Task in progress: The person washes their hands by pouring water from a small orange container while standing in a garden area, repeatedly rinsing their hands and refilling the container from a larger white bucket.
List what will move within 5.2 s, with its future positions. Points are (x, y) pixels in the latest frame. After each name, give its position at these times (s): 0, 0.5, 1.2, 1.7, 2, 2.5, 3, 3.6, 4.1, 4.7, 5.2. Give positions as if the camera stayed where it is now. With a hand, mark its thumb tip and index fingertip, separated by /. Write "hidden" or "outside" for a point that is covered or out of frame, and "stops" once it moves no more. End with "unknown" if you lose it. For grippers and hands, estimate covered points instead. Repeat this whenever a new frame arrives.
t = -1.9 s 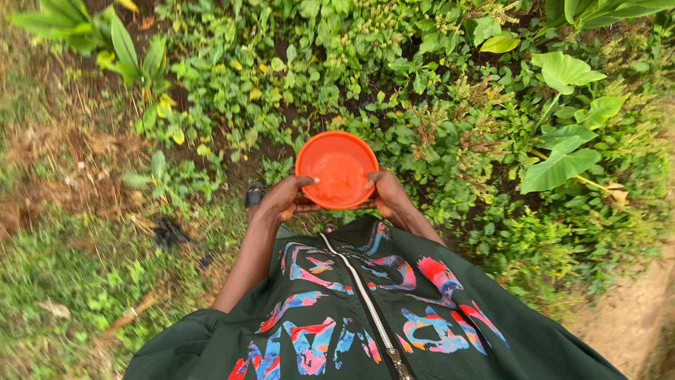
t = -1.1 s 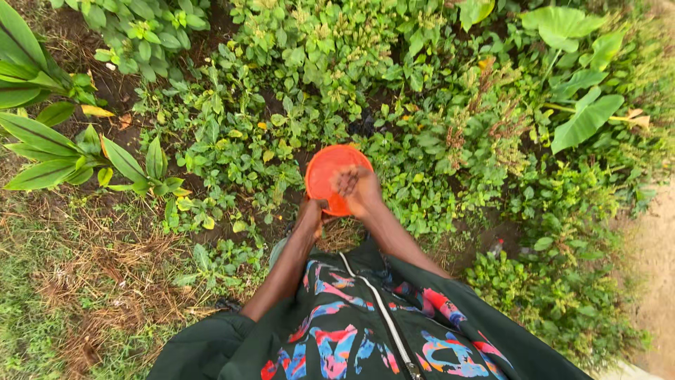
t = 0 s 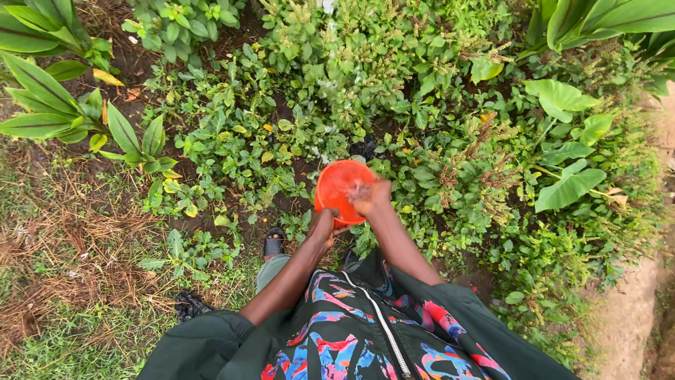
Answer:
small orange plastic container: (347, 193) (355, 193) (370, 198) (362, 198) (348, 193) (336, 194) (334, 194) (340, 198) (335, 198) (338, 201) (326, 198)
left hand: (336, 211)/(337, 205) (343, 211)/(345, 205) (359, 212)/(361, 210) (353, 213)/(357, 210) (338, 210)/(338, 205) (326, 210)/(330, 207) (324, 211)/(326, 207) (329, 214)/(334, 212) (326, 215)/(330, 214) (328, 218)/(332, 217) (316, 215)/(322, 212)
right hand: (377, 167)/(361, 173) (387, 178)/(367, 182) (421, 151)/(403, 138) (394, 161)/(373, 158) (390, 135)/(378, 140) (392, 116)/(365, 111) (399, 110)/(371, 100) (415, 112)/(377, 106) (401, 111)/(368, 101) (403, 111)/(375, 100) (378, 117)/(344, 104)

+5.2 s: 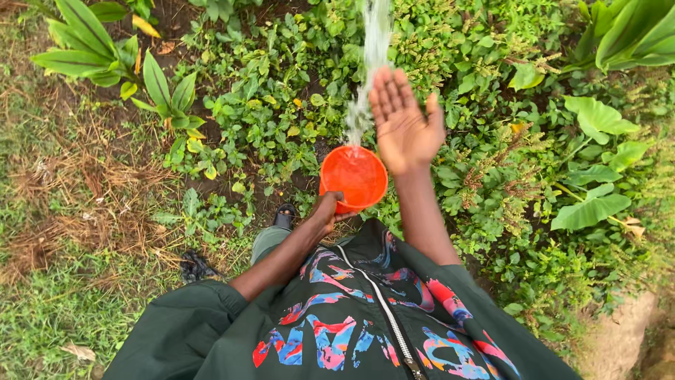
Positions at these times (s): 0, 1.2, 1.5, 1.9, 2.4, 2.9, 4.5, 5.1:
small orange plastic container: (353, 179) (307, 169) (308, 164) (303, 157) (299, 152) (302, 156) (295, 151) (305, 157)
left hand: (341, 195)/(346, 192) (301, 184)/(304, 180) (300, 180)/(308, 176) (297, 173)/(302, 171) (294, 167)/(297, 164) (296, 172)/(299, 170) (290, 165)/(296, 163) (296, 175)/(291, 155)
right hand: (431, 102)/(399, 84) (336, 56)/(304, 51) (324, 138)/(306, 143) (318, 78)/(313, 85) (327, 52)/(304, 50) (322, 40)/(288, 36) (305, 70)/(277, 62) (326, 130)/(311, 133)

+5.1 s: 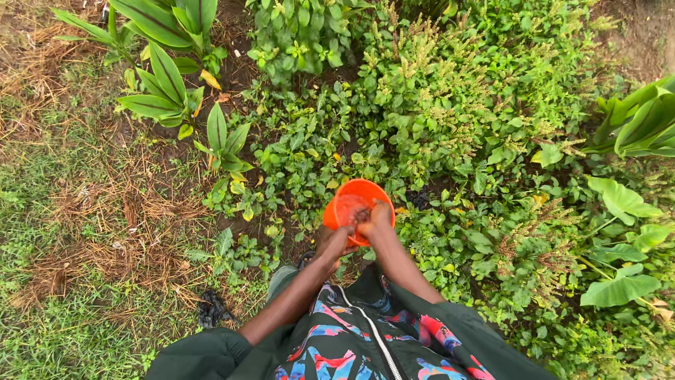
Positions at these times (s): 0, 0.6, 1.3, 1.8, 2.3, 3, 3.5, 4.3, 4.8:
small orange plastic container: (360, 212) (353, 205) (338, 217) (308, 198) (309, 202) (309, 213) (362, 219) (405, 227) (426, 258)
left hand: (350, 229)/(345, 208) (348, 224)/(350, 219) (337, 227)/(342, 224) (305, 222)/(304, 217) (305, 223)/(308, 219) (309, 225)/(313, 222) (349, 231)/(352, 231) (396, 234)/(394, 235) (418, 258)/(415, 255)
right hand: (380, 189)/(365, 190) (382, 172)/(364, 174) (355, 163)/(333, 163) (317, 173)/(305, 181) (305, 179)/(298, 185) (316, 162)/(297, 167) (382, 189)/(366, 186) (489, 203)/(470, 199) (549, 218)/(533, 195)

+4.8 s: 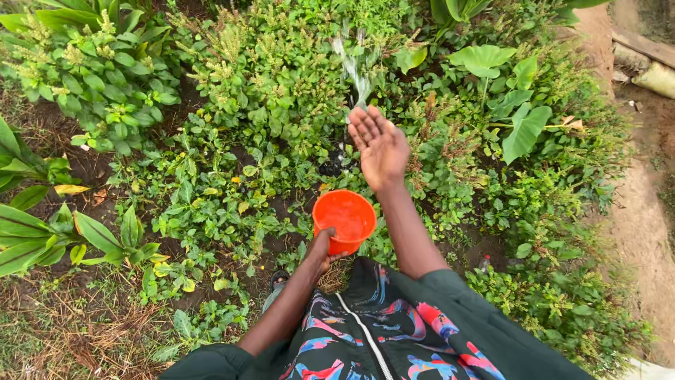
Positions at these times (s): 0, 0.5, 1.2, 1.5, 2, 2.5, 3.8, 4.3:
small orange plastic container: (344, 222) (331, 218) (351, 191) (325, 232) (351, 232) (360, 199) (408, 312) outside
left hand: (335, 227)/(336, 224) (320, 219)/(331, 223) (304, 211)/(299, 210) (292, 222)/(295, 218) (304, 219)/(307, 215) (266, 218)/(315, 194) (381, 311)/(399, 261) outside/(534, 357)
right hand: (387, 130)/(370, 117) (340, 242)/(337, 230) (346, 181)/(341, 169) (331, 232)/(330, 219) (363, 231)/(364, 227) (396, 189)/(373, 186) (441, 335)/(430, 327) outside

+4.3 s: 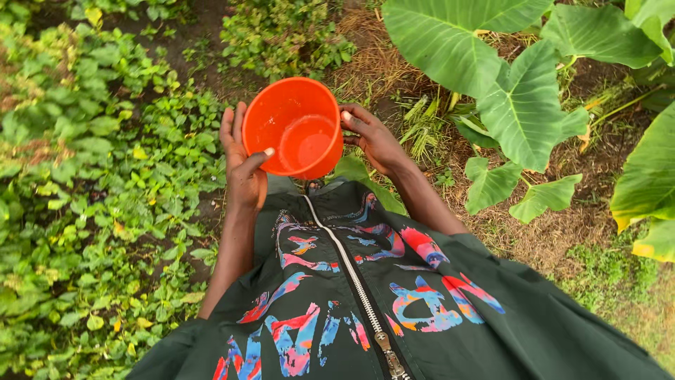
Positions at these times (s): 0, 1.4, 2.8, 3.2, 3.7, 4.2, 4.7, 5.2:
small orange plastic container: (294, 129) outside outside outside outside (202, 4) outside outside
left hand: (268, 155)/(230, 107) outside outside outside (302, 46)/(287, 44) (269, 150)/(242, 156) (83, 5)/(105, 34) outside
right hand: (346, 115)/(333, 110) outside outside outside outside outside outside outside

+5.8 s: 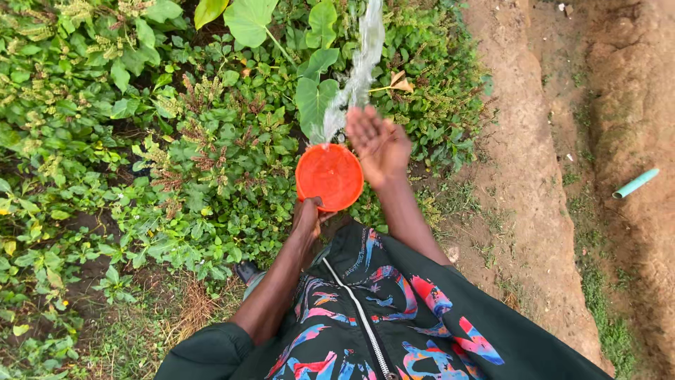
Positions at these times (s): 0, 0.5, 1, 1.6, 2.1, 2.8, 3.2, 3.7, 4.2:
small orange plastic container: (329, 178) (332, 179) (326, 177) (329, 178) (332, 178) (339, 175) (344, 177) (350, 182) (366, 193)
left hand: (321, 199)/(320, 189) (324, 198)/(323, 189) (320, 196)/(323, 193) (323, 198)/(326, 194) (325, 197)/(328, 192) (332, 193)/(335, 187) (337, 193)/(339, 190) (342, 199)/(347, 197) (355, 207)/(358, 206)
right hand: (388, 125)/(370, 129) (390, 113)/(367, 105) (383, 108)/(359, 98) (378, 128)/(367, 130) (388, 114)/(367, 112) (370, 154)/(353, 154) (408, 119)/(391, 119) (416, 141)/(395, 128) (449, 162)/(436, 152)

